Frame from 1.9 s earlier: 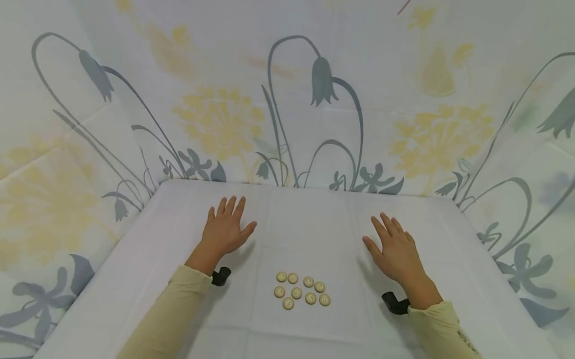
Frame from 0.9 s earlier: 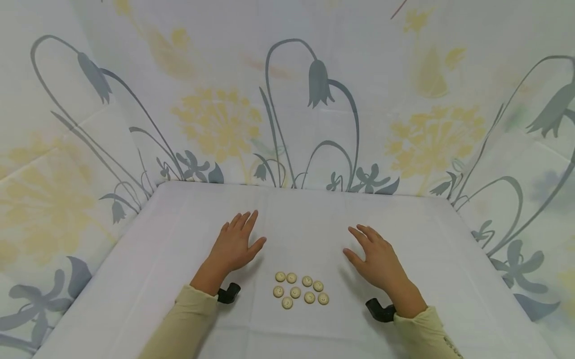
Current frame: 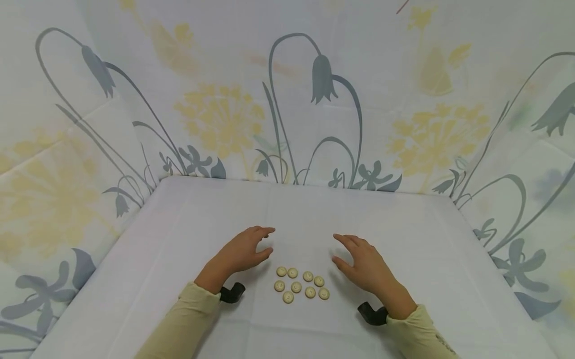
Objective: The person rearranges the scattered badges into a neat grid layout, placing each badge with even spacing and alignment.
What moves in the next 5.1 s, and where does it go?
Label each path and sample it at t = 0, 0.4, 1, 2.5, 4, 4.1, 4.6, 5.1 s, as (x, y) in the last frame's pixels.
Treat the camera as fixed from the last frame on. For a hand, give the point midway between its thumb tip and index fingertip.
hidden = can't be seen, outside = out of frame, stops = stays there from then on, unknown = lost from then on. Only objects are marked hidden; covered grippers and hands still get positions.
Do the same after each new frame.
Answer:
round cream badge: (319, 281) (319, 281) (319, 281) (318, 279) (323, 271) (324, 268) (334, 260) (339, 255)
left hand: (276, 240) (280, 251) (284, 261) (286, 270) stops
right hand: (335, 247) (327, 255) (320, 266) (319, 280) (325, 270) (326, 269) (335, 261) (341, 256)

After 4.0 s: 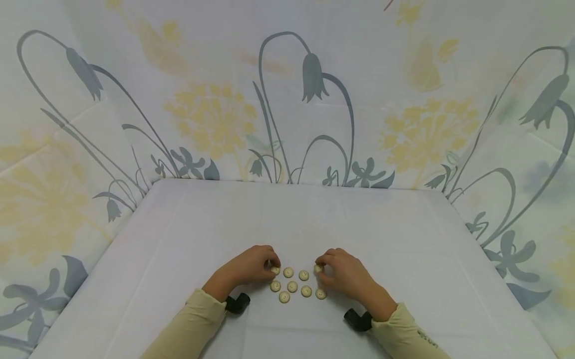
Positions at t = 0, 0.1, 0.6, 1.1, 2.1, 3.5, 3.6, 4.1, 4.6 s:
round cream badge: (318, 269) (319, 267) (329, 258) (334, 253) (351, 239) (369, 231) (371, 231) (377, 233) (378, 235)
right hand: (321, 269) (322, 267) (330, 259) (336, 254) (352, 239) (370, 231) (371, 231) (376, 232) (377, 234)

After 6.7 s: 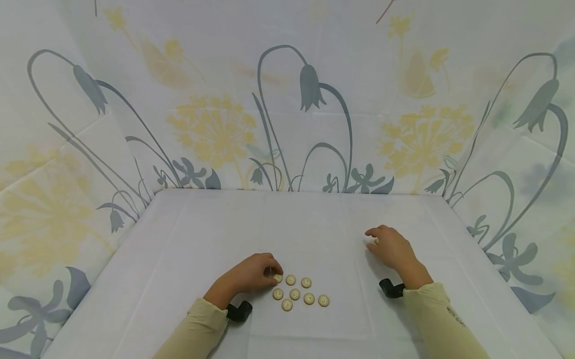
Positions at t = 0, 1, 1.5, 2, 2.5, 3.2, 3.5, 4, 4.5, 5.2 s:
right hand: (368, 240) (351, 251) (344, 258) (336, 270) (330, 281) (323, 293) (321, 297) (321, 304) stops

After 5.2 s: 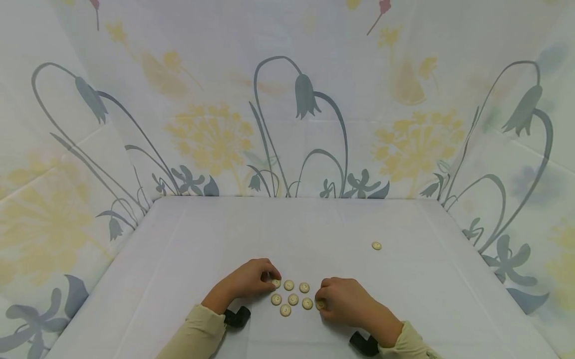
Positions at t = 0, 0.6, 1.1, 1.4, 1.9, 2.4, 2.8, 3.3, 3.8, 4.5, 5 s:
round cream badge: (321, 304) (324, 293) (330, 284) (333, 278) (338, 267) (344, 259) (349, 255) (354, 253) (358, 249) (365, 246) (368, 245)
right hand: (321, 306) (326, 293) (332, 283) (334, 277) (339, 267) (346, 259) (351, 256) (355, 254) (359, 250) (365, 247) (366, 245)

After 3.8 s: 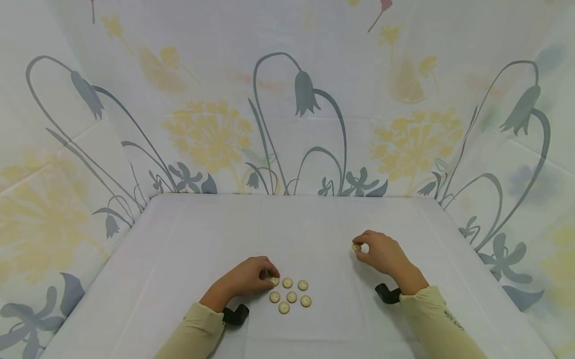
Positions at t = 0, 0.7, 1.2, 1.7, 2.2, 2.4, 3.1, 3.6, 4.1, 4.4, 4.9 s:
round cream badge: (357, 247) (363, 244) stops

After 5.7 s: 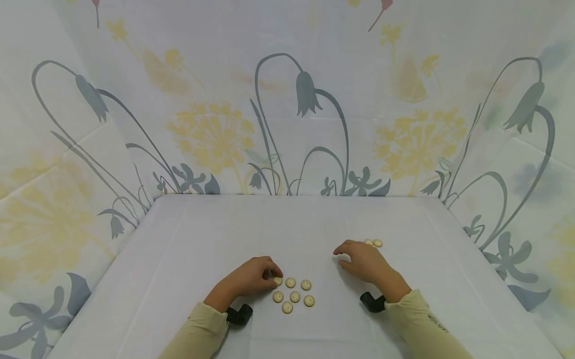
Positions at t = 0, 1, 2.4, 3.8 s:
right hand: (340, 258) (320, 270) (308, 287) (306, 281)

